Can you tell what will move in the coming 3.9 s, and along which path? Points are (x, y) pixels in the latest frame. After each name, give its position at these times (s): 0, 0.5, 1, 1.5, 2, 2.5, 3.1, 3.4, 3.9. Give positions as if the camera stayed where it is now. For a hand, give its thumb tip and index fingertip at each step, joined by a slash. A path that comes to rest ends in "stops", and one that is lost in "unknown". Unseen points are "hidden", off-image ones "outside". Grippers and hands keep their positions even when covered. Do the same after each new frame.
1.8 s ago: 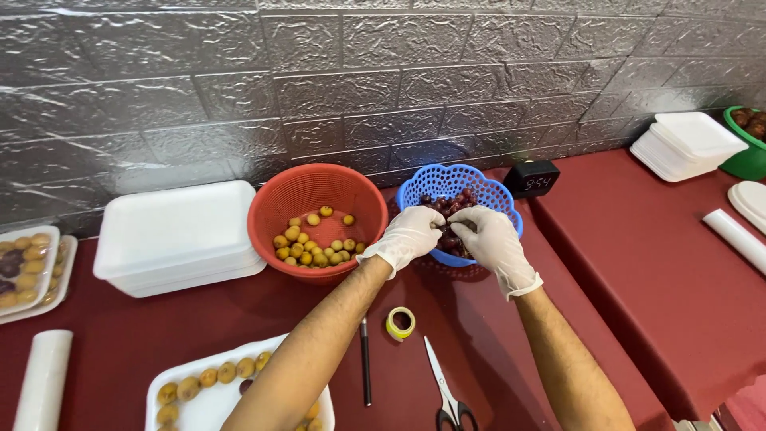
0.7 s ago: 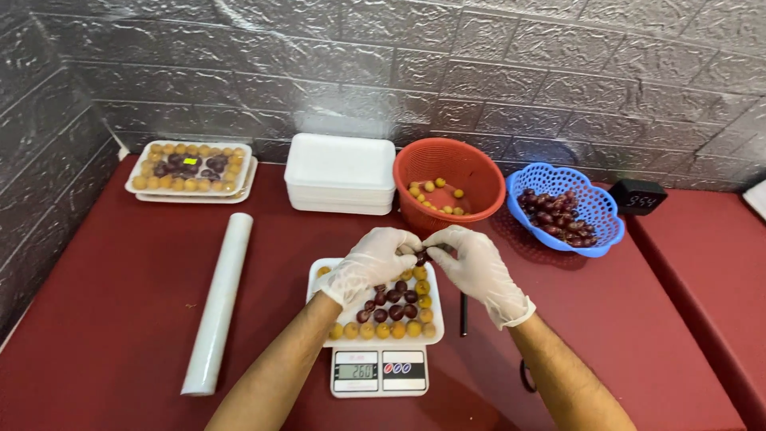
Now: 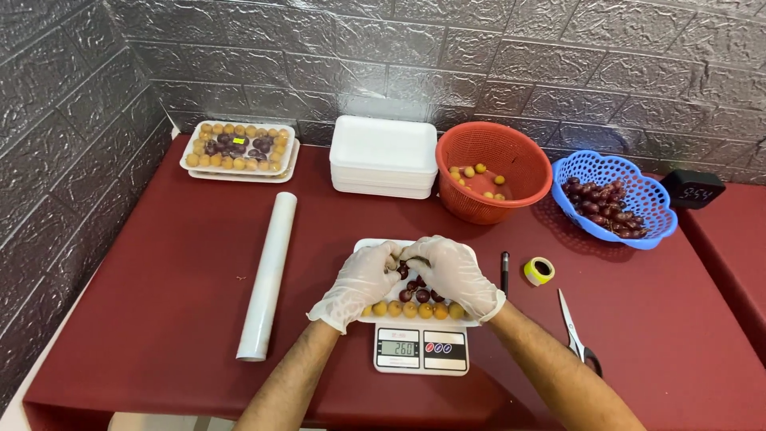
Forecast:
left hand: (396, 280)/(399, 261) (396, 280)/(398, 261) (400, 277)/(402, 258) (402, 274)/(405, 255) (401, 276)/(405, 258) (408, 245)/(411, 238) (550, 224)/(547, 228) (596, 227)/(590, 232) (594, 193)/(598, 196)
right hand: (409, 265)/(405, 262) (404, 270)/(401, 267) (409, 268)/(404, 262) (412, 268)/(408, 264) (426, 257)/(419, 252) (454, 246)/(445, 237) (561, 229)/(557, 217) (603, 232)/(601, 224) (639, 206)/(636, 199)

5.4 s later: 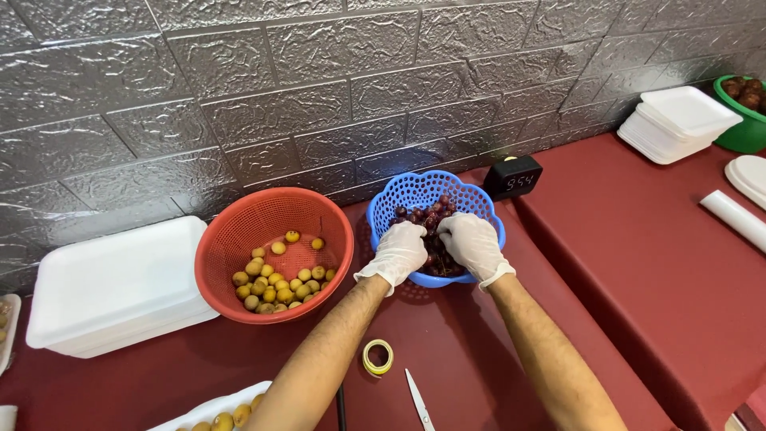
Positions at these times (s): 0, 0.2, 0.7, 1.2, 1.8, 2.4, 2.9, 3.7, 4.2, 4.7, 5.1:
small bunch of dark red grapes: (432, 232) (434, 232) (429, 235) (365, 297) outside outside outside outside outside outside outside
left hand: (418, 238)/(427, 232) (416, 238)/(426, 232) (420, 240)/(429, 225) (356, 315)/(366, 286) outside/(212, 400) outside outside outside outside outside outside
right hand: (444, 237)/(441, 234) (447, 233)/(445, 231) (442, 238)/(437, 231) (378, 295)/(371, 288) outside outside outside outside outside outside outside

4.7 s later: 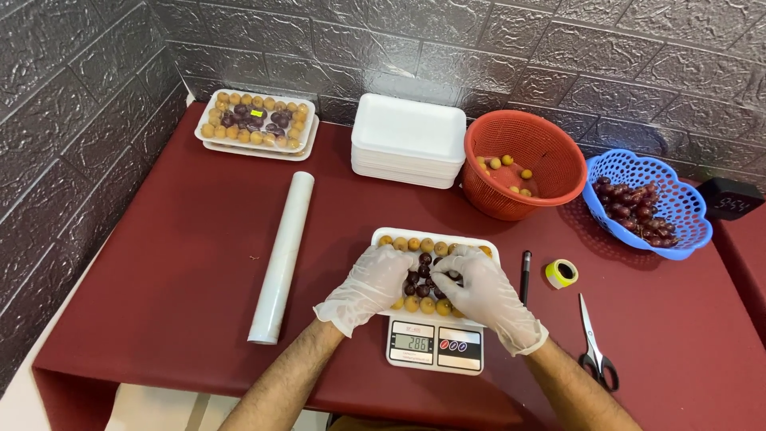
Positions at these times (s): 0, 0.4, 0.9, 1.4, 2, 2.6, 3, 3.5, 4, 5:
small bunch of dark red grapes: hidden hidden hidden hidden hidden (630, 192) (636, 191) (636, 187) (571, 195) (407, 260)
left hand: (407, 277)/(405, 275) (408, 277)/(410, 271) (489, 246)/(487, 247) (635, 221)/(629, 225) (647, 186)/(648, 195) (624, 190)/(628, 190) (628, 191)/(636, 186) (625, 181)/(638, 177) (558, 193)/(567, 183) (400, 273)/(400, 258)
right hand: (437, 280)/(436, 273) (453, 274)/(453, 267) (514, 261)/(510, 247) (648, 227)/(647, 216) (696, 217)/(694, 208) (649, 194)/(645, 190) (653, 192)/(650, 187) (657, 193)/(655, 185) (599, 197)/(593, 188) (410, 252)/(403, 250)

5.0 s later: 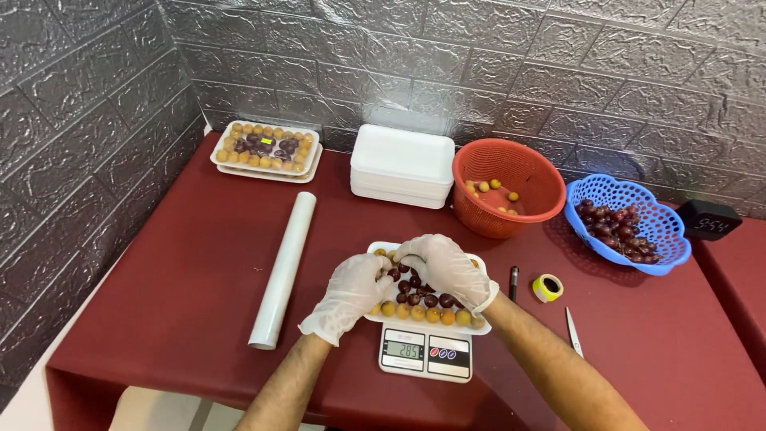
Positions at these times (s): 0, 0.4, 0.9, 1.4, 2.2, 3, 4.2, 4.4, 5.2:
left hand: (391, 282)/(391, 269) (390, 284)/(388, 277) (389, 284)/(381, 283) (390, 280)/(384, 276) (374, 259)/(371, 259) (406, 296)/(403, 289) (398, 293)/(394, 295) (402, 290)/(400, 290) (311, 248)/(289, 217)
right hand: (399, 261)/(392, 259) (397, 266)/(396, 266) (398, 265)/(396, 266) (407, 260)/(401, 251) (477, 265)/(470, 253) (441, 283)/(440, 277) (442, 276)/(444, 269) (450, 269)/(452, 264) (454, 257)/(453, 252)

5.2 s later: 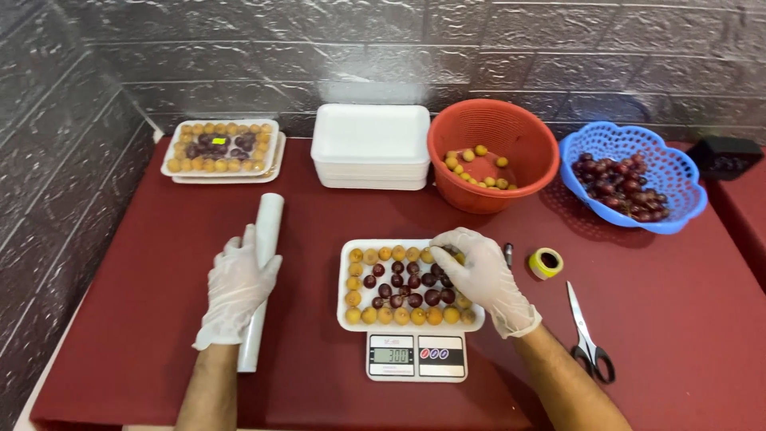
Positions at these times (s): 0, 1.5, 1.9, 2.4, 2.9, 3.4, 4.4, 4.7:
roll of cling film: (260, 278) (347, 208) (395, 191) stops
left hand: (278, 259)/(250, 228) (345, 184)/(336, 166) (390, 165)/(384, 145) (394, 159)/(407, 156) (390, 160)/(409, 156) (389, 160)/(401, 149) (385, 158)/(396, 146) (388, 161)/(398, 140)
right hand: (432, 253)/(431, 246) (445, 182)/(437, 205) (433, 195)/(429, 196) (410, 238)/(409, 194) (391, 273)/(408, 181) (395, 264)/(414, 181) (392, 291)/(412, 185) (386, 292)/(417, 190)

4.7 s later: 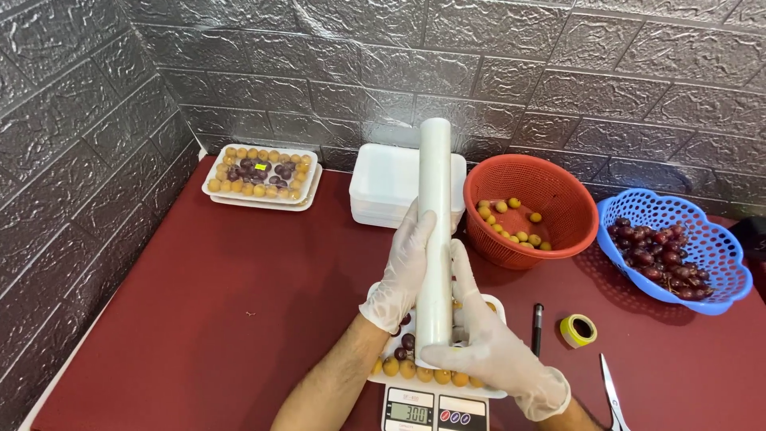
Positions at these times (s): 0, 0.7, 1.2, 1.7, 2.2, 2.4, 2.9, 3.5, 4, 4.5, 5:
roll of cling film: (434, 242) (435, 241) (436, 242) (438, 243) (445, 245) (442, 244) (445, 247) stops
left hand: (433, 212)/(442, 191) (435, 214)/(440, 188) (435, 214)/(448, 194) (438, 216)/(446, 192) (445, 218)/(447, 185) (442, 219)/(447, 192) (447, 221)/(445, 188) (441, 219)/(448, 193) (446, 223)/(446, 193) (443, 221)/(449, 193) (451, 226)/(453, 198)
right hand: (421, 350)/(458, 244) (423, 337)/(464, 238) (436, 330)/(470, 234) (446, 315)/(471, 231) (429, 320)/(478, 229) (441, 312)/(473, 229) (438, 324)/(475, 231) (445, 319)/(472, 228) (437, 318)/(476, 229) (451, 318)/(471, 226) (439, 312)/(482, 228)

